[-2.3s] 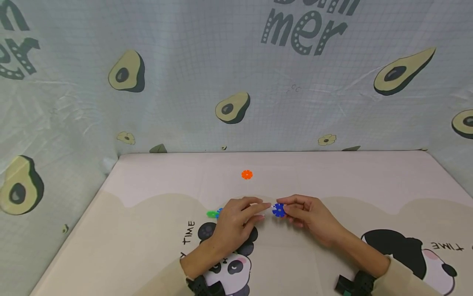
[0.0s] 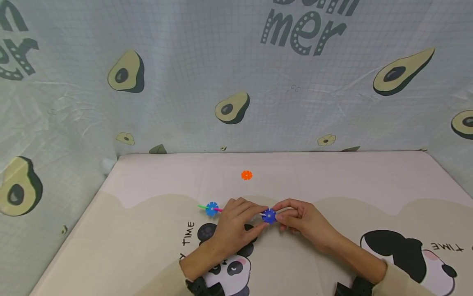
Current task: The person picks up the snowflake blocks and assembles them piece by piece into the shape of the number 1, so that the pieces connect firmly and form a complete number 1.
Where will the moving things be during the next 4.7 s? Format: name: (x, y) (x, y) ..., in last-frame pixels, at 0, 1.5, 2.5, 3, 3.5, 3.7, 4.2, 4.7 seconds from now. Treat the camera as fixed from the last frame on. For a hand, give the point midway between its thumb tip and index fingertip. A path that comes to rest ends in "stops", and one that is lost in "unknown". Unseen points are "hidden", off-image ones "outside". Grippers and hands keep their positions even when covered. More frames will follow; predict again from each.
orange snowflake block: (247, 175) (247, 175) (246, 175) (247, 177) (250, 177) (253, 177) (264, 183) (275, 199)
right hand: (271, 213) (255, 176) (244, 174) (243, 178) (245, 176) (248, 175) (260, 182) (272, 199)

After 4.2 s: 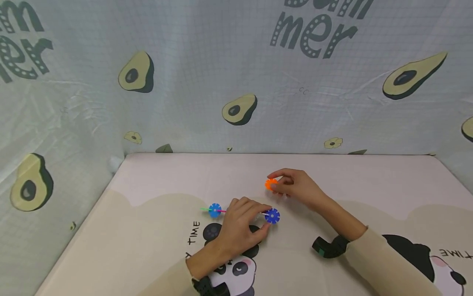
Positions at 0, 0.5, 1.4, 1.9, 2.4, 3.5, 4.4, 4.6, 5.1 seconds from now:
multicolored snowflake block chain: (222, 211) (221, 212) (222, 212) (224, 212) (222, 212) (224, 217) (246, 211) (249, 216) (258, 224)
dark blue snowflake block: (272, 215) (271, 215) (273, 214) (274, 215) (273, 218) (275, 218) (286, 205) (287, 204) (294, 201)
orange snowflake block: (271, 185) (282, 201) (288, 214) (289, 216) (285, 220) (286, 219) (297, 204) (299, 202) (304, 196)
left hand: (268, 216) (267, 215) (268, 215) (270, 215) (269, 216) (271, 217) (255, 209) (251, 212) (259, 220)
right hand: (266, 183) (278, 201) (285, 214) (284, 218) (284, 224) (284, 223) (295, 208) (296, 205) (301, 197)

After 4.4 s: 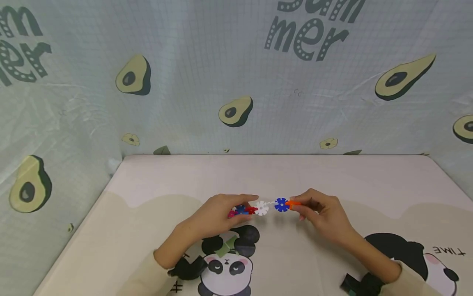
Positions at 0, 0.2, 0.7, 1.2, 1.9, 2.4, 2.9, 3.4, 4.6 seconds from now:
multicolored snowflake block chain: (242, 211) (245, 215) (254, 223) (268, 229) (282, 212) (294, 208) (295, 206) (296, 208) (302, 209)
dark blue snowflake block: (282, 205) (283, 204) (289, 200) (292, 196) (289, 174) (290, 173) (293, 174) stops
orange snowflake block: (293, 203) (294, 201) (299, 195) (299, 189) (293, 166) (291, 165) (295, 166) (295, 169) (295, 171)
left hand: (251, 209) (247, 212) (255, 220) (269, 229) (283, 210) (294, 205) (296, 202) (298, 205) (301, 208)
right hand: (291, 207) (292, 205) (296, 197) (296, 188) (286, 166) (284, 165) (288, 167) (289, 169) (291, 169)

